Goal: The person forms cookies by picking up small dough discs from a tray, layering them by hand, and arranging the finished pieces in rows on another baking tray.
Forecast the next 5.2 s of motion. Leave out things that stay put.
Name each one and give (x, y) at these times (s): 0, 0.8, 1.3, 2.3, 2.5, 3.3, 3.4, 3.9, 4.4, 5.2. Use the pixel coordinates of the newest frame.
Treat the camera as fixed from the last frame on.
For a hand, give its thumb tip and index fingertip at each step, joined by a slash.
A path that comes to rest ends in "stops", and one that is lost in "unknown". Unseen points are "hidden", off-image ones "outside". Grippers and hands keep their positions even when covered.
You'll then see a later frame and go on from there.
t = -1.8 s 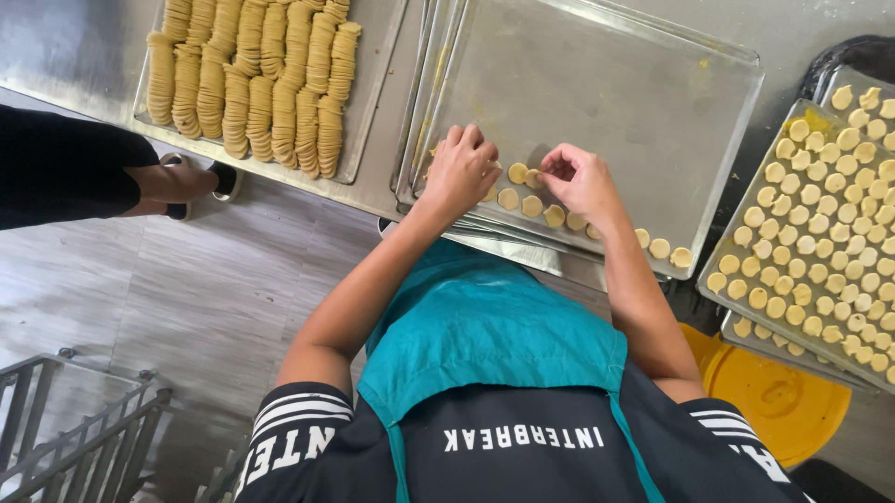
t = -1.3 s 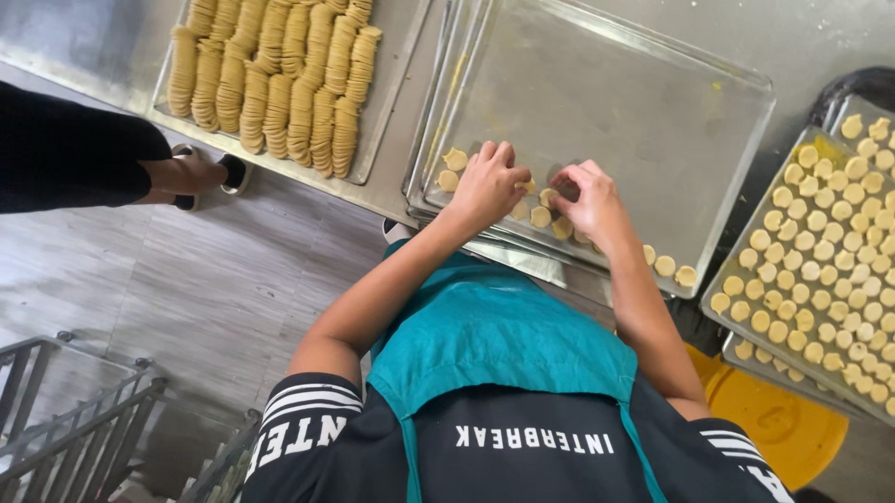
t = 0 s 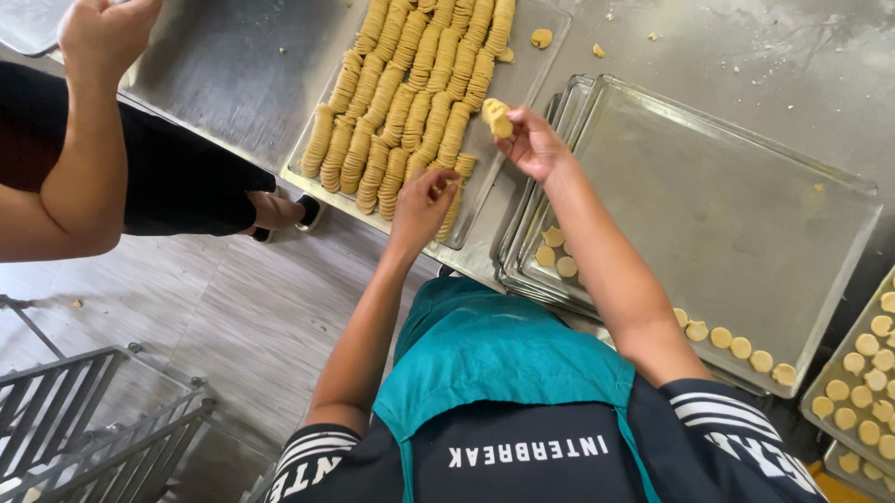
stack of dough discs: (498, 119) (632, 276) (662, 301) (664, 328) (704, 330) (747, 346) (749, 350) (771, 360) (787, 353) (823, 344)
left hand: (453, 186)/(453, 173) (589, 264)/(589, 256) (597, 282)/(589, 270) (630, 322)/(642, 316) (639, 323)/(650, 318) (700, 341)/(714, 327) (707, 342)/(727, 330) (709, 329)/(714, 327) (725, 340)/(739, 337) (735, 349)/(746, 344)
right hand: (510, 114)/(497, 110) (612, 271)/(618, 255) (636, 299)/(634, 290) (651, 324)/(655, 311) (680, 328)/(686, 316) (724, 343)/(734, 334) (725, 344)/(736, 336) (743, 354)/(752, 347) (758, 350)/(765, 342) (824, 336)/(819, 320)

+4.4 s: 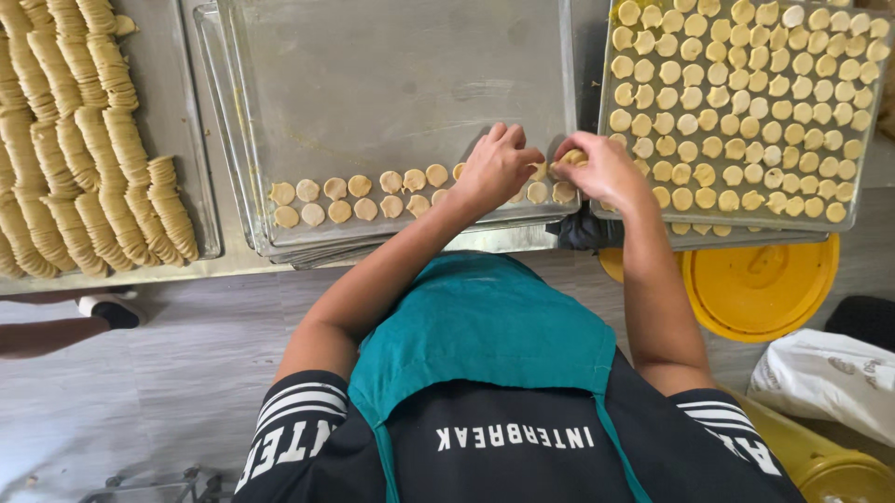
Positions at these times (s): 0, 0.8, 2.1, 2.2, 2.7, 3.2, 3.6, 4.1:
stack of dough discs: (572, 158) (596, 134) (437, 147) (385, 143) (330, 146) (333, 163) (327, 160) (341, 151)
left hand: (530, 171)/(539, 162) (544, 175)/(549, 166) (310, 153)/(310, 150) (297, 158)/(291, 158) (304, 165)/(301, 154) (314, 167)/(312, 159) (308, 169)/(301, 165) (298, 153)/(287, 150)
right hand: (555, 166)/(560, 156) (599, 126)/(593, 113) (435, 156)/(428, 140) (380, 152)/(372, 138) (325, 159)/(316, 141) (336, 172)/(329, 161) (337, 165)/(322, 159) (339, 164)/(332, 153)

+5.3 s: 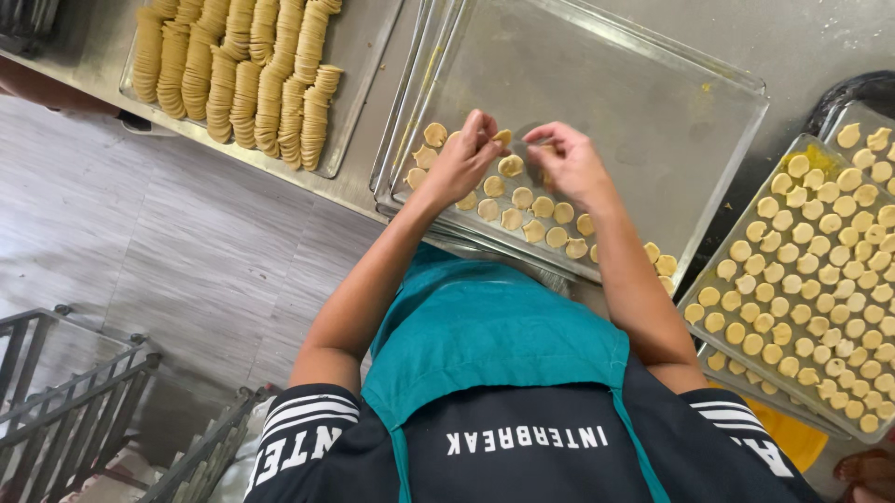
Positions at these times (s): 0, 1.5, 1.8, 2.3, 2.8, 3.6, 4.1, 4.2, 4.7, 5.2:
stack of dough discs: (319, 98) (319, 98) (319, 98) (319, 98) (319, 98) (319, 98) (319, 98) (319, 98) (305, 78) (335, 79)
left hand: (500, 141)/(492, 135) (562, 159)/(554, 149) (570, 156)/(562, 145) (564, 151)/(557, 142) (560, 164)/(568, 150) (545, 171)/(551, 160) (327, 158)/(329, 146) (292, 153)/(295, 139) (265, 94)/(271, 87) (278, 55)/(291, 45)
right hand: (530, 152)/(526, 139) (581, 179)/(588, 162) (581, 179)/(588, 163) (606, 170)/(613, 158) (600, 176)/(602, 154) (597, 175)/(599, 160) (324, 104)/(329, 62) (299, 97)/(314, 31) (320, 103)/(338, 77) (320, 93)/(342, 61)

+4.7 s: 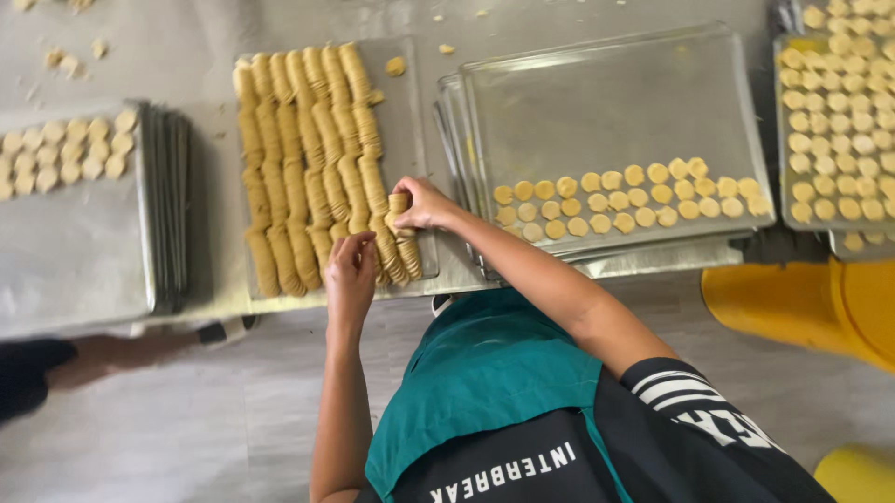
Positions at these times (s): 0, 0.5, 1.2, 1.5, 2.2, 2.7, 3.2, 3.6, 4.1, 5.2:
stack of dough discs: (400, 215) (465, 191) (561, 205) (620, 211) (819, 227) (722, 166) (723, 130) (796, 138) (848, 112) (525, 162)
left hand: (370, 245)/(370, 236) (362, 210)/(366, 197) (395, 210)/(401, 200) (409, 201)/(418, 192) (461, 190)/(459, 172) (545, 192)/(543, 176) (542, 151)/(541, 141) (708, 157)/(704, 151) (722, 150)/(727, 137) (470, 180)/(472, 170)
right hand: (397, 224)/(397, 197) (393, 217)/(395, 183) (394, 252)/(395, 211) (410, 248)/(412, 202) (461, 188)/(441, 175) (562, 182)/(549, 169) (647, 140)/(650, 131) (737, 156)/(745, 143) (762, 126)/(760, 123) (487, 181)/(482, 166)

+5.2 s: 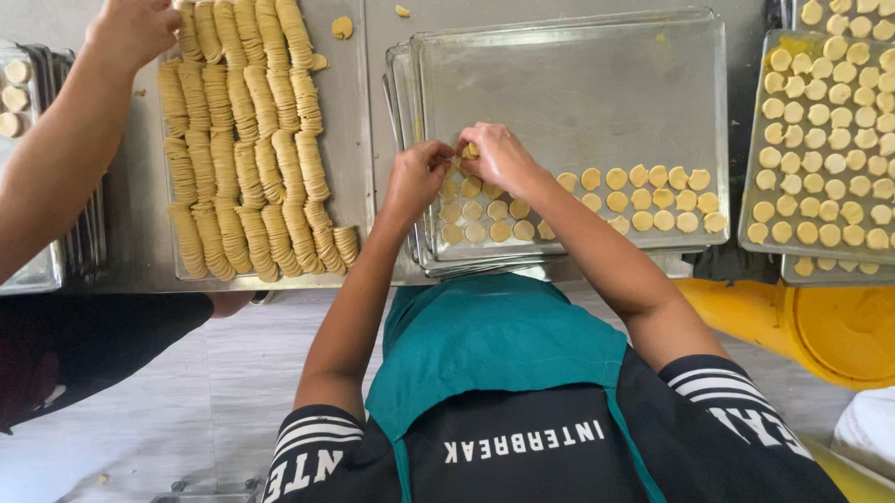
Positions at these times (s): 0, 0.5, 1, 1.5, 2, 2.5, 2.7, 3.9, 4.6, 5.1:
stack of dough discs: (470, 149) (502, 144) (534, 139) (560, 143) (596, 128) (615, 126) (611, 127) (618, 121) (671, 133) (645, 122)
left hand: (446, 161)/(449, 151) (463, 169)/(466, 154) (491, 166)/(495, 150) (511, 158)/(512, 147) (514, 134)/(508, 128) (555, 145)/(562, 132) (566, 150)/(574, 132) (582, 147)/(588, 126) (609, 130)/(602, 122) (621, 114)/(624, 104)
right hand: (462, 164)/(459, 148) (487, 160)/(492, 145) (517, 150)/(522, 140) (548, 155)/(549, 141) (575, 134)/(579, 125) (595, 137)/(600, 123) (592, 136)/(599, 122) (609, 131)/(602, 120) (660, 128)/(659, 126) (655, 116)/(646, 109)

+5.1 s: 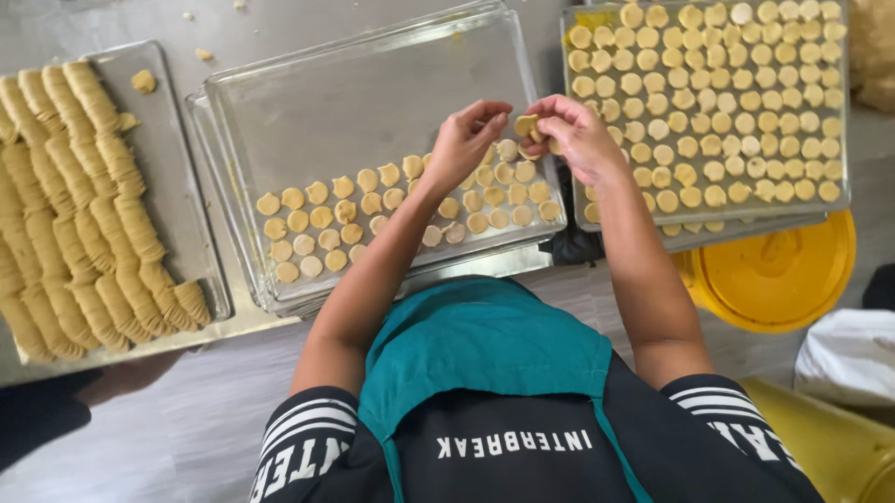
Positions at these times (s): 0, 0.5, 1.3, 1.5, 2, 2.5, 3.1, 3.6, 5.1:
stack of dough discs: (530, 127) (376, 148) (331, 153) (329, 160) (354, 156) (349, 152) hidden hidden hidden
short stack of dough discs: (193, 302) (193, 302) (193, 302) (193, 302) (193, 302) (193, 302) (193, 302) outside (339, 169)
left hand: (505, 123)/(508, 112) (297, 162)/(290, 160) (300, 169)/(291, 160) (303, 169)/(300, 158) (326, 168)/(317, 153) (333, 162)/(346, 150) (261, 192)/(269, 178) (116, 343)/(108, 332) (386, 159)/(386, 147)
right hand: (537, 121)/(529, 115) (376, 147)/(365, 139) (327, 169)/(314, 150) (329, 174)/(320, 157) (358, 157)/(346, 146) (359, 152)/(357, 142) (342, 145)/(333, 137) (184, 333)/(153, 279) (423, 149)/(416, 136)

